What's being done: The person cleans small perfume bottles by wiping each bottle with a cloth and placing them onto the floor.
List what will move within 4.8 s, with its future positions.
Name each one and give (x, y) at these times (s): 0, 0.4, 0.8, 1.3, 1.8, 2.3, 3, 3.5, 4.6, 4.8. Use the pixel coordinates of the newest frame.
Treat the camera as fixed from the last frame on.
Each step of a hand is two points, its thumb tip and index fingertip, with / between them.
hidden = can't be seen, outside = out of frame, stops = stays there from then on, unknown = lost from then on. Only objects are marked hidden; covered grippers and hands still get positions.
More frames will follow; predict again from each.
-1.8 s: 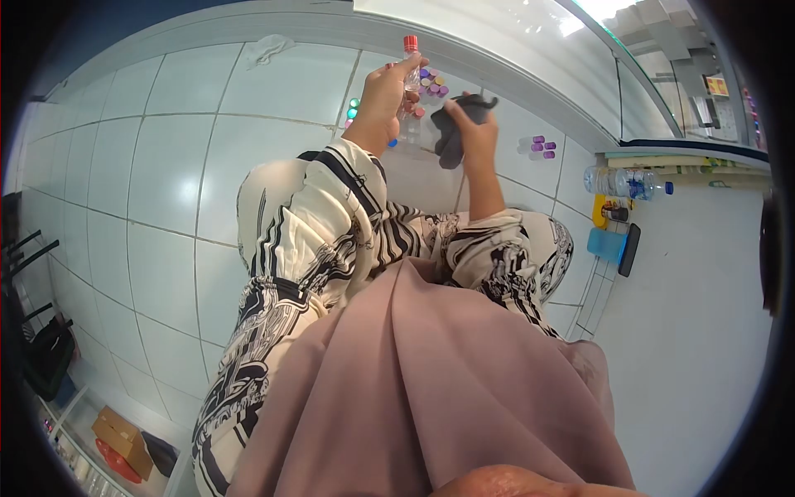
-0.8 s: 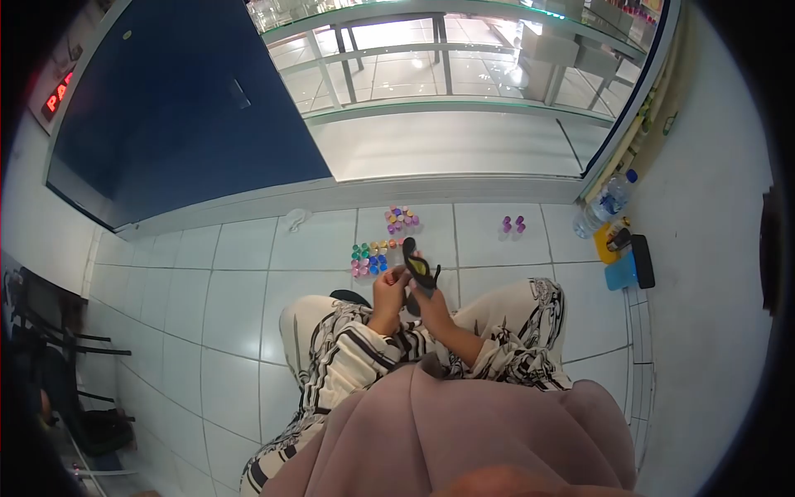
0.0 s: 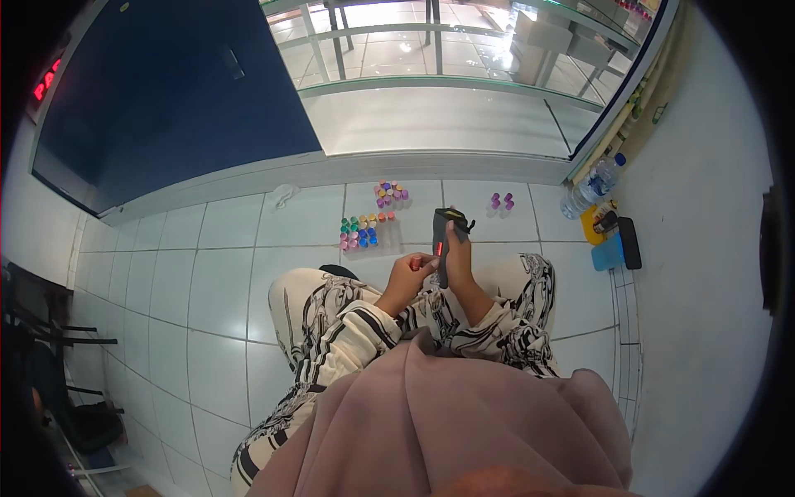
dark gray cloth: (447, 236) (438, 241) (428, 248) (434, 258) (428, 228) (433, 191) (448, 199) (436, 221) (439, 238) (440, 236)
red-capped perfume bottle: (436, 258) (431, 259) (424, 250) (423, 234) (420, 211) (415, 180) (434, 180) (427, 208) (429, 221) (433, 233)
red-capped perfume bottle: (415, 266) (411, 264) (405, 260) (405, 262) (399, 235) (395, 193) (410, 198) (402, 223) (401, 238) (407, 244)
left hand: (431, 260)/(432, 259) (428, 257)/(429, 257) (423, 252)/(424, 253) (424, 259)/(426, 262) (416, 229)/(424, 230) (421, 185)/(423, 191) (437, 194)/(436, 189) (431, 219)/(429, 217) (428, 235)/(429, 230) (423, 238)/(425, 243)
right hand: (445, 226)/(435, 226) (440, 231)/(429, 238) (430, 241)/(420, 244) (427, 270)/(435, 245) (420, 248)/(431, 210) (423, 209)/(432, 172) (442, 208)/(449, 177) (455, 203)/(448, 180) (451, 220)/(437, 205) (455, 216)/(447, 201)

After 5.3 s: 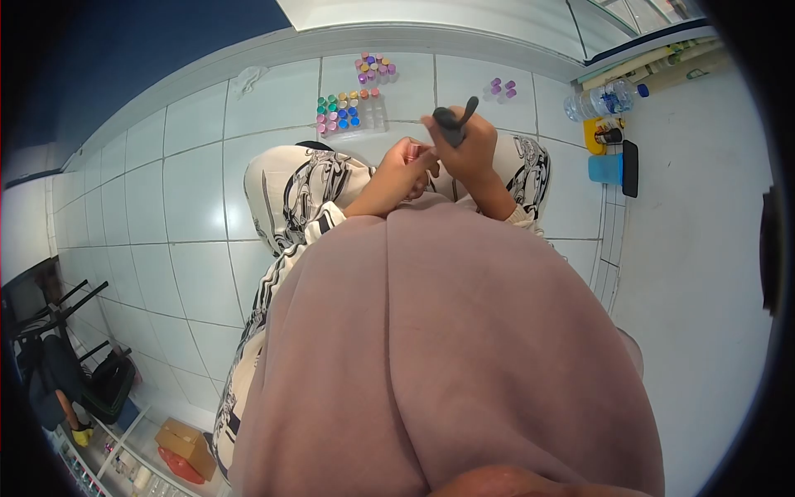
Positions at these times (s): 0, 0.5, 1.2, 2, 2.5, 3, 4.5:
dark gray cloth: (452, 123) (452, 139) (437, 179) (510, 203) (510, 196) stops
red-capped perfume bottle: (429, 123) (430, 122) (400, 149) (347, 75) (357, 88) (362, 87) (370, 98)
left hand: (434, 152)/(431, 155) (407, 128)/(433, 151) (425, 151)/(419, 151) (365, 75)/(350, 79) (370, 90)/(353, 91) (376, 91)/(360, 91) (370, 107)/(363, 98)
right hand: (421, 123)/(442, 129) (469, 104)/(443, 108) (426, 155)/(420, 168) (496, 200)/(500, 201) (496, 204)/(507, 203) (491, 209)/(505, 203) (497, 190)/(508, 196)

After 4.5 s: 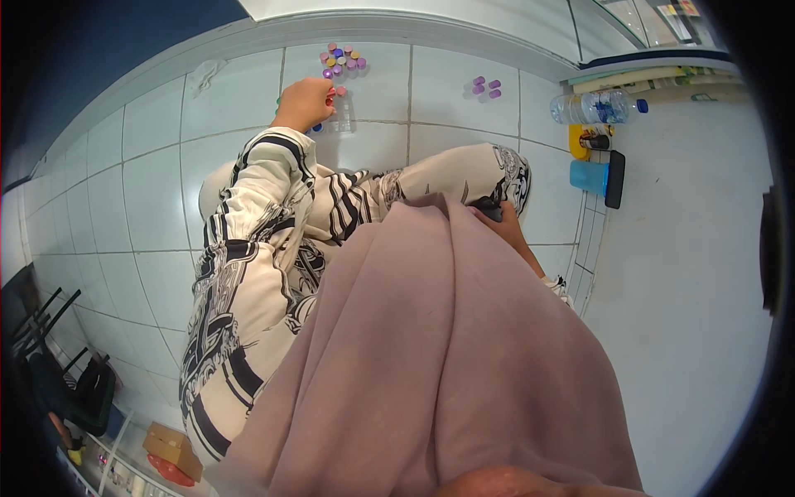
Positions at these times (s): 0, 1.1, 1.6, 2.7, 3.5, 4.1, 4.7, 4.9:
dark gray cloth: (488, 210) (415, 117) (394, 102) (419, 126) (386, 143) (389, 141) (407, 157) (410, 159)
red-capped perfume bottle: hidden (400, 118) (385, 117) (401, 134) (388, 113) (389, 112) (386, 139) (386, 141)
left hand: (332, 109)/(325, 98) (390, 113)/(400, 102) (379, 125)/(394, 105) (389, 137)/(408, 124) (380, 126)/(391, 111) (376, 125)/(396, 114) (380, 131)/(381, 121) (387, 146)/(386, 130)
right hand: (469, 210)/(481, 212) (419, 98)/(423, 86) (381, 96)/(408, 64) (417, 108)/(445, 81) (378, 137)/(410, 100) (384, 135)/(410, 104) (389, 132)/(404, 145) (402, 123)/(410, 149)

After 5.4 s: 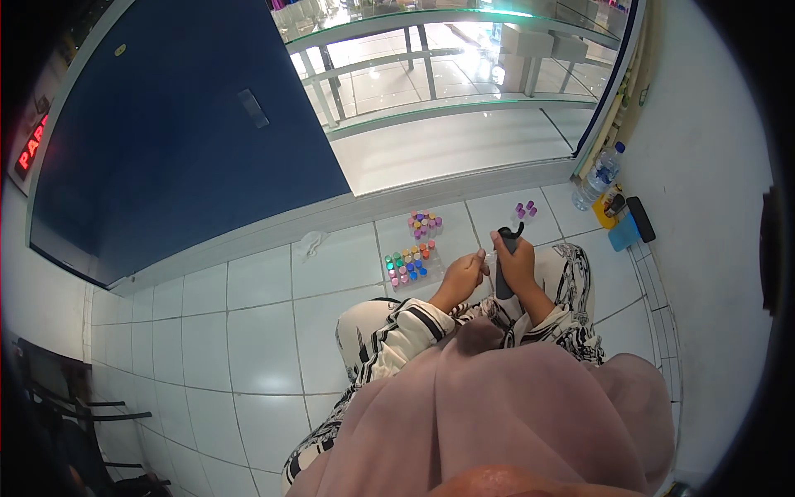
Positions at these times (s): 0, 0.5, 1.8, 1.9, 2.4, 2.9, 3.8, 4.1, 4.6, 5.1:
dark gray cloth: (506, 258) (492, 235) (496, 260) (495, 261) (488, 275) (544, 284) (553, 289) (550, 287) (508, 252) (488, 263)
red-capped perfume bottle: (488, 258) (483, 239) (480, 250) (479, 250) (478, 252) (397, 234) (432, 248) (435, 251) hidden hidden
left hand: (484, 253)/(482, 269) (468, 238)/(478, 258) (489, 256)/(479, 242) (488, 256)/(477, 245) (481, 251)/(474, 242) (395, 232)/(386, 226) (433, 248)/(433, 244) (433, 249)/(436, 247) (447, 252)/(443, 240) (453, 235)/(446, 227)
right hand: (497, 232)/(502, 251) (517, 209)/(494, 215) (494, 230)/(484, 250) (493, 232)/(484, 254) (495, 239)/(477, 251) (549, 246)/(526, 265) (560, 249)/(530, 267) (558, 250)/(530, 268) (518, 230)/(510, 235) (515, 210)/(520, 197)

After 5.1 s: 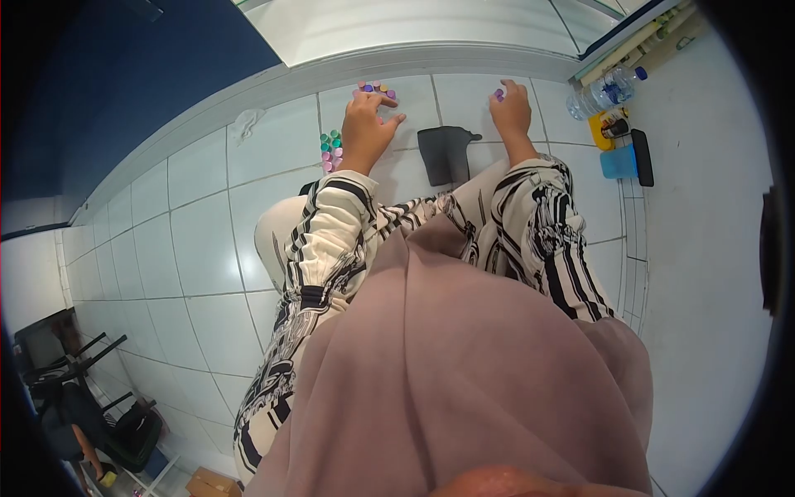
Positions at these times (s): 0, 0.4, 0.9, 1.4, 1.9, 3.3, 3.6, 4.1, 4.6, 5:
dark gray cloth: (445, 153) (445, 153) (445, 153) (445, 153) (453, 137) (433, 145) (430, 151) (423, 160) (422, 166) (430, 159)
pair of purple-capped perfume bottles: (501, 96) (499, 94) (453, 108) (392, 144) (367, 132) (419, 151) (408, 148) (406, 146) (402, 143) (413, 148)
left hand: (401, 117)/(392, 105) (406, 113)/(396, 104) (414, 122)/(404, 113) (405, 147)/(405, 140) (373, 130)/(377, 124) (424, 158)/(425, 148) (419, 155)/(420, 145) (414, 149)/(415, 143) (412, 147)/(414, 143) (421, 154)/(423, 147)
right hand: (492, 97)/(502, 83) (496, 95)/(502, 87) (466, 105)/(463, 100) (449, 125)/(468, 113) (451, 123)/(449, 122) (427, 139)/(427, 122) (433, 139)/(433, 113) (431, 144)/(428, 119) (430, 145)/(420, 125) (440, 133)/(433, 113)

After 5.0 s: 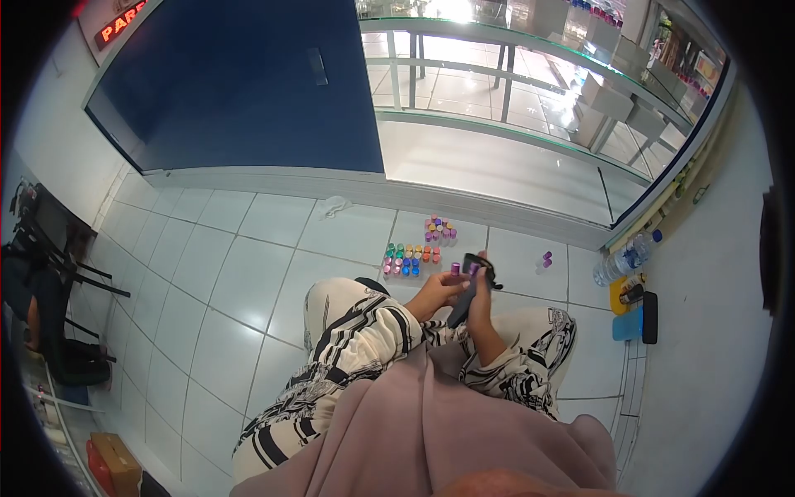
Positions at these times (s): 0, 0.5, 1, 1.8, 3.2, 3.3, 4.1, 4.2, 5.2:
right hand: (484, 269)/(484, 254) (489, 266)/(489, 252) (485, 265)/(489, 251) (476, 272)/(456, 271) (489, 267)/(482, 259) (485, 267)/(477, 264) (473, 270)/(476, 285) (472, 269)/(476, 285) (488, 266)/(472, 266)

